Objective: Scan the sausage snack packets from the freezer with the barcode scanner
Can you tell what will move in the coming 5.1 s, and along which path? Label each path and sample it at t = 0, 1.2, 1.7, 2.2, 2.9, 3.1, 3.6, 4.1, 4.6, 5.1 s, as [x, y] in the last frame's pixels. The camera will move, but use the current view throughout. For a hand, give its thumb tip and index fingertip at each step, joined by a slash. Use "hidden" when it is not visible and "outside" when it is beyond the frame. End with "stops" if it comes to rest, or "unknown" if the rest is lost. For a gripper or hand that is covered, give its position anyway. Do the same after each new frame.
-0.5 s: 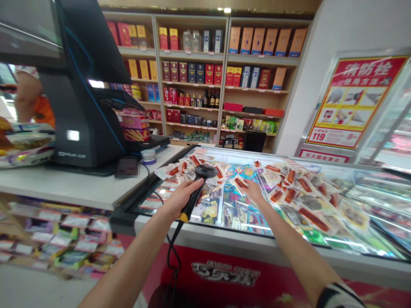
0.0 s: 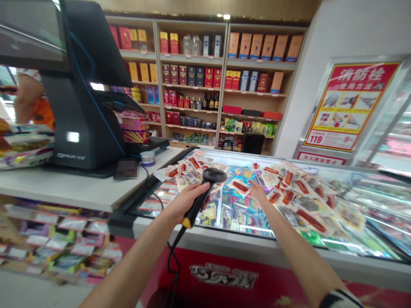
black and yellow barcode scanner: [205, 189] [177, 185] [177, 188] [201, 188] [203, 193] [205, 193] [202, 191] [197, 189] [198, 189] [204, 188]
sausage snack packet: [240, 187] hidden [217, 170] stops
sausage snack packet: [274, 198] [274, 198] [274, 198] [275, 193] [239, 183] [239, 180] [236, 178] [234, 175] [237, 187] [246, 182]
left hand: [209, 185]/[210, 195] [182, 178]/[183, 187] [181, 183]/[183, 191] [205, 182]/[206, 193] [207, 188]/[208, 198] [208, 188]/[209, 198] [205, 187]/[206, 197] [200, 183]/[201, 195] [202, 182]/[203, 194] [209, 182]/[209, 193]

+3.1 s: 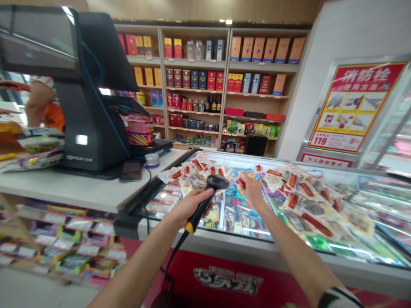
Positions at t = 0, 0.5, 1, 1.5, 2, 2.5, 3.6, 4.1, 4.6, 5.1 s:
black and yellow barcode scanner: [209, 195] [206, 193] [201, 191] [202, 191] [208, 190] [219, 190] [221, 185] [221, 184] [194, 180] [201, 178]
sausage snack packet: [242, 182] [240, 180] [238, 177] [241, 190] [249, 185] [249, 184] [249, 184] [249, 184] [238, 174] [228, 174]
left hand: [212, 190]/[213, 200] [209, 189]/[210, 199] [204, 185]/[205, 197] [206, 185]/[207, 196] [213, 184]/[213, 195] [223, 183]/[224, 195] [227, 178]/[228, 187] [226, 179]/[228, 187] [197, 175]/[198, 184] [203, 174]/[205, 184]
right hand: [241, 185]/[242, 174] [241, 183]/[241, 173] [240, 181]/[238, 169] [239, 190]/[246, 188] [246, 189]/[250, 179] [245, 187]/[249, 178] [244, 187]/[249, 179] [244, 187]/[249, 179] [235, 175]/[240, 171] [236, 167]/[236, 169]

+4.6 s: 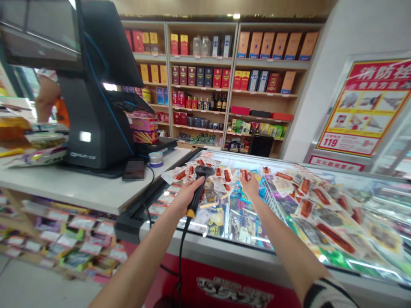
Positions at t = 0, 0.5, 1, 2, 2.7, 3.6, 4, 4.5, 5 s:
black and yellow barcode scanner: [200, 183] [207, 181] [209, 180] [222, 194] [230, 196] [235, 191] [219, 188] [201, 190] [225, 191]
sausage snack packet: [246, 176] [234, 176] [234, 176] hidden hidden hidden hidden hidden hidden
sausage snack packet: [266, 170] [266, 170] [264, 169] [257, 194] [260, 189] [264, 190] [265, 189] [237, 182] [251, 196]
left hand: [204, 178]/[204, 187] [209, 177]/[212, 187] [211, 176]/[215, 183] [227, 190]/[227, 201] [236, 191]/[235, 203] [241, 186]/[239, 198] [225, 183]/[224, 193] [207, 185]/[206, 196] [231, 187]/[229, 197]
right hand: [242, 177]/[248, 173] [243, 168]/[242, 170] [264, 170]/[264, 168] [256, 196]/[260, 196] [255, 191]/[261, 194] [256, 191]/[260, 195] [256, 190]/[260, 194] [233, 183]/[239, 184] [282, 201]/[287, 200]

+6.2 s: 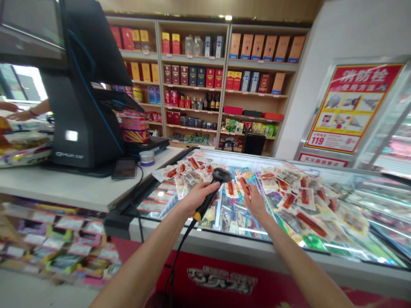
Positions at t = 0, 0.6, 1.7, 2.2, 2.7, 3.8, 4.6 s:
black and yellow barcode scanner: [214, 187] [206, 184] [207, 182] [217, 188] [219, 189] [222, 190] [231, 189]
sausage snack packet: [245, 187] [243, 186] [234, 189] [234, 189] [234, 189] [234, 189] hidden
sausage snack packet: [267, 175] [267, 175] [255, 182] [253, 191] hidden [257, 188] [256, 188]
left hand: [219, 183]/[218, 191] [211, 179]/[211, 188] [212, 179]/[212, 188] [222, 184]/[220, 193] [225, 186]/[223, 193] [228, 186]/[226, 196] [238, 186]/[236, 195]
right hand: [246, 193]/[245, 186] [245, 192]/[244, 184] [259, 187]/[256, 188] [251, 191]/[255, 187] unknown

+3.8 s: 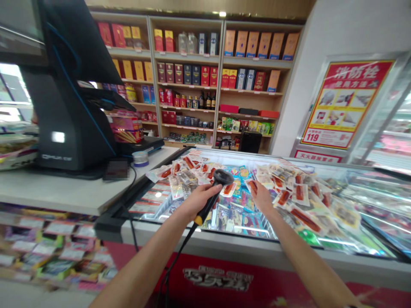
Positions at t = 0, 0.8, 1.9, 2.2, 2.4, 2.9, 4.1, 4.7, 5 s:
black and yellow barcode scanner: [216, 189] [225, 188] [188, 185] [176, 182] [177, 183] [204, 192] [206, 197] [212, 192] [211, 192]
sausage snack packet: [252, 186] [251, 186] [216, 180] [205, 168] [201, 164] hidden hidden hidden hidden
left hand: [221, 186]/[220, 195] [231, 185]/[230, 194] [192, 180]/[193, 191] [179, 179]/[181, 189] [180, 179]/[183, 190] [207, 187]/[210, 197] [210, 192]/[211, 203] [215, 187]/[216, 197] [214, 186]/[216, 198]
right hand: [253, 187]/[252, 182] [251, 188]/[252, 181] [214, 185]/[222, 177] [208, 175]/[212, 168] [204, 171]/[208, 164] [270, 207]/[272, 194] [240, 184]/[245, 181] stops

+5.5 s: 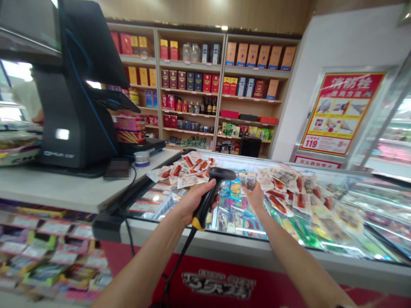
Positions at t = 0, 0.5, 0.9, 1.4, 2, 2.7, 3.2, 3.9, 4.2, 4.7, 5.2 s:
black and yellow barcode scanner: [213, 189] [208, 188] [206, 192] [185, 187] [193, 189] [208, 191] [212, 194] [204, 192] [195, 189] [215, 182] [295, 190]
clear packet of grey-brown snack: [249, 181] [249, 182] [250, 183] [239, 179] hidden hidden hidden hidden hidden hidden hidden
sausage snack packet: [277, 204] [277, 204] [277, 204] [277, 204] [277, 204] [247, 187] [241, 185] [242, 185] [236, 182] [225, 184] [214, 178]
left hand: [216, 181]/[220, 191] [210, 180]/[216, 188] [207, 185]/[211, 194] [190, 181]/[191, 191] [199, 183]/[199, 192] [213, 186]/[213, 197] [216, 188]/[216, 199] [208, 185]/[211, 196] [200, 183]/[201, 193] [214, 178]/[219, 184] [266, 188]/[253, 180]
right hand: [243, 186]/[250, 185] [243, 186]/[250, 185] [243, 186]/[251, 185] [234, 186]/[245, 177] [254, 188]/[255, 184] [246, 192]/[247, 186] [240, 190]/[242, 181] [239, 189]/[242, 180] [233, 184]/[236, 178] [228, 178]/[219, 180] [295, 182]/[292, 188]

